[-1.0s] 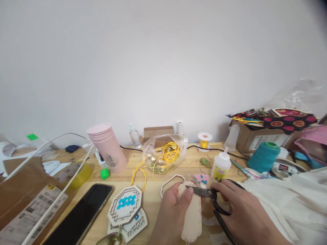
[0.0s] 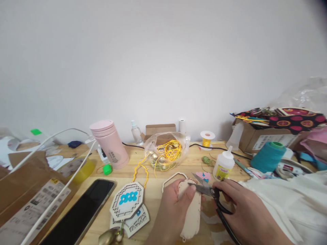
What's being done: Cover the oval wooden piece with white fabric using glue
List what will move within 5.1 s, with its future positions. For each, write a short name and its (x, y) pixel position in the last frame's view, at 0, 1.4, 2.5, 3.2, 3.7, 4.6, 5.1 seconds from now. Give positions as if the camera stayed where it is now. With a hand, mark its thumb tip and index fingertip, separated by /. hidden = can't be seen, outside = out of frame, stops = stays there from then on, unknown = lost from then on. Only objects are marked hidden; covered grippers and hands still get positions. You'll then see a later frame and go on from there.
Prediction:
right hand: (223, 201)/(210, 188) (221, 198)/(211, 186) (225, 198)/(212, 187) (224, 198)/(212, 188) (222, 199)/(210, 187) (225, 199)/(212, 188) (215, 196)/(211, 189)

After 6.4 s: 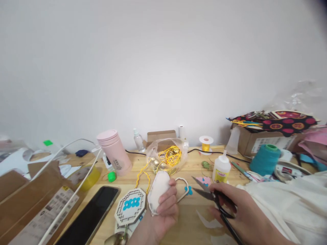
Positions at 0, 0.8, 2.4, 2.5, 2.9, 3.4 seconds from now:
black scissors: (217, 199) (186, 189) (185, 186) stops
oval wooden piece: (158, 191) (157, 189) (211, 224) (206, 229) (173, 207) (165, 214)
large white fabric: (297, 209) (297, 209) outside outside outside outside
left hand: (167, 183)/(169, 184) (165, 173)/(161, 176) (219, 201)/(236, 218) (216, 205)/(230, 221) (181, 188)/(186, 193) (172, 194)/(174, 196)
right hand: (214, 206)/(208, 194) (187, 204)/(187, 187) outside (293, 239)/(270, 221) (266, 239)/(249, 223) outside

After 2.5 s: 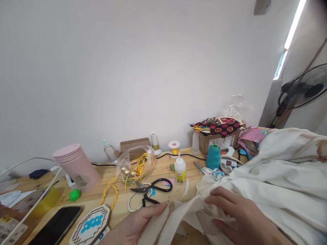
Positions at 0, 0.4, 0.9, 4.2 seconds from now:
oval wooden piece: (155, 226) (133, 214) (125, 223) hidden
large white fabric: (276, 189) (256, 191) (250, 188) (272, 178)
left hand: (167, 204)/(176, 215) (144, 194)/(147, 198) (135, 202)/(136, 204) unknown
right hand: (218, 217)/(205, 207) (204, 223)/(194, 213) (202, 239)/(198, 233) (202, 182)/(204, 183)

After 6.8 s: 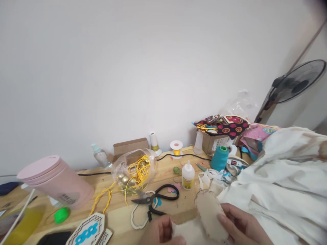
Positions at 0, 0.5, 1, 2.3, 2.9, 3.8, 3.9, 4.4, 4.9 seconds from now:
oval wooden piece: (211, 214) (196, 221) (181, 228) (182, 227) (188, 233) (188, 240) (188, 240) (188, 243) (183, 244)
large white fabric: hidden (267, 191) (263, 192) (276, 192) (262, 201) (262, 206) (262, 205) (271, 202) (284, 203)

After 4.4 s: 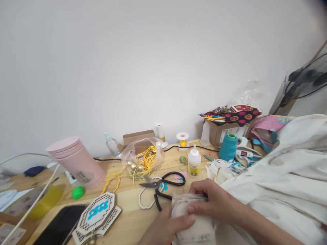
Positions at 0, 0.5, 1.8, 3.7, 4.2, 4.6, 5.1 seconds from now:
black scissors: (161, 183) (161, 183) (172, 183) hidden hidden hidden (220, 217)
oval wooden piece: (194, 220) (188, 220) (196, 231) (191, 217) (184, 225) (188, 229) (189, 223)
large white fabric: (284, 180) (299, 180) (319, 190) outside outside outside outside
left hand: (194, 217)/(196, 203) (188, 212)/(192, 200) (193, 225)/(196, 214) (186, 207)/(187, 192) (181, 216)/(182, 197) (186, 219)/(187, 199) (187, 217)/(188, 200)
right hand: (187, 208)/(195, 207) (200, 181)/(201, 186) (167, 203)/(164, 165) unknown

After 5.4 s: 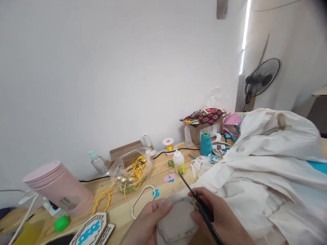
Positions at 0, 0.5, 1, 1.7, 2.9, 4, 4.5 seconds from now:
black scissors: (199, 204) (204, 199) (202, 199) (205, 200) (205, 198) hidden hidden
oval wooden piece: (177, 220) (179, 216) (179, 217) (179, 215) (180, 210) (172, 203) (174, 207)
left hand: (176, 201)/(183, 203) (168, 192)/(184, 193) (167, 194)/(181, 190) (164, 194)/(177, 190) (167, 193)/(177, 187) (173, 195)/(168, 182) (172, 200)/(175, 193)
right hand: (194, 213)/(188, 203) (194, 209)/(191, 196) (195, 210)/(190, 196) (195, 207)/(191, 193) (197, 205)/(191, 191) unknown

